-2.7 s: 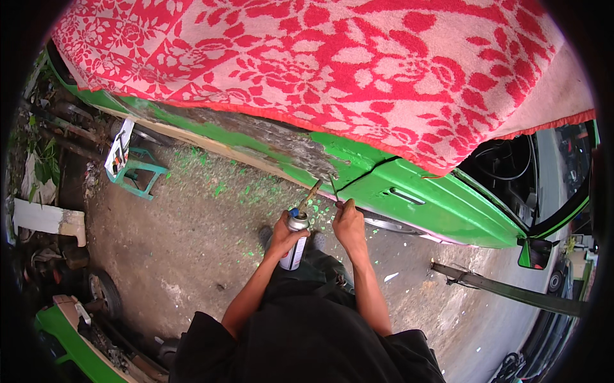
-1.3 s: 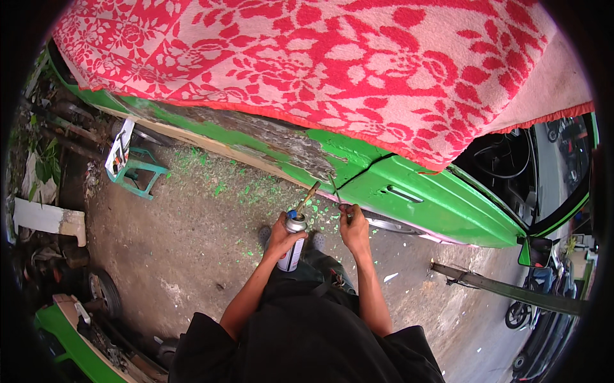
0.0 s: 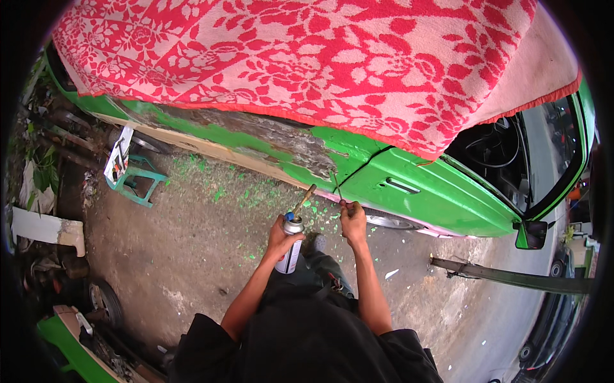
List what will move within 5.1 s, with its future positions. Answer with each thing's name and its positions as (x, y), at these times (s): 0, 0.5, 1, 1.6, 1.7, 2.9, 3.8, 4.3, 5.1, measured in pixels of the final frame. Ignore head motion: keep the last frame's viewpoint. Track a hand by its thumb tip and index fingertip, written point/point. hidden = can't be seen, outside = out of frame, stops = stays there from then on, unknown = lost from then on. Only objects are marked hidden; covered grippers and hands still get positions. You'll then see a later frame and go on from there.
gas canister blowtorch: (293, 232) (290, 232) (282, 219) (268, 182) (267, 176) (268, 170) stops
thin metal scraper with red handle: (341, 194) (339, 194) (325, 196) (314, 189) (311, 185) (307, 179) stops
left hand: (302, 235)/(291, 222) (301, 236)/(290, 222) (292, 226)/(284, 210) (272, 193)/(275, 173) (271, 189)/(276, 170) (268, 180)/(277, 164) stops
right hand: (343, 208)/(346, 208) (342, 209)/(344, 208) (320, 215)/(325, 209) (303, 201)/(304, 201) (298, 195)/(300, 197) (297, 183)/(298, 186) stops

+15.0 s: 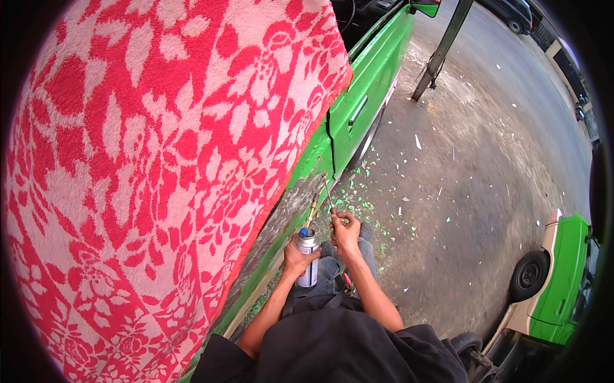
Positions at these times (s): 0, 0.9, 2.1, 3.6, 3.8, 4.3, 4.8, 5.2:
gas canister blowtorch: (307, 246) (308, 248) (308, 246) (310, 242) (310, 243) (311, 239) (310, 236) (313, 233)
thin metal scraper with red handle: (330, 203) (330, 205) (332, 202) (332, 203) (333, 204) (333, 203) (332, 204) (344, 206)
left hand: (320, 251)/(307, 238) (320, 251)/(310, 238) (321, 250)/(308, 238) (321, 245)/(311, 234) (320, 246)/(310, 235) (323, 243)/(313, 232) (322, 240)/(311, 229) (325, 236)/(315, 228)
right hand: (333, 214)/(335, 216) (332, 215)/(335, 218) (332, 211)/(335, 214) (338, 214)/(338, 216) (337, 215)/(339, 218) (340, 216)/(340, 217) (339, 216)/(339, 218) (350, 219)/(351, 221)

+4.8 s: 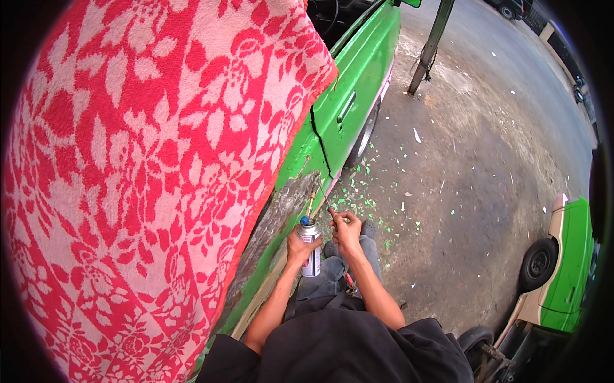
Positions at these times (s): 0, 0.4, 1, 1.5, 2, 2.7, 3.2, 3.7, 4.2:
thin metal scraper with red handle: (328, 202) (340, 204) (334, 204) (329, 203) stops
right hand: (335, 214)/(336, 216) (347, 216)/(348, 219) (341, 217)/(343, 219) (333, 209)/(335, 216) (331, 211)/(334, 216) (330, 202)/(333, 210) (330, 210)/(332, 214) stops

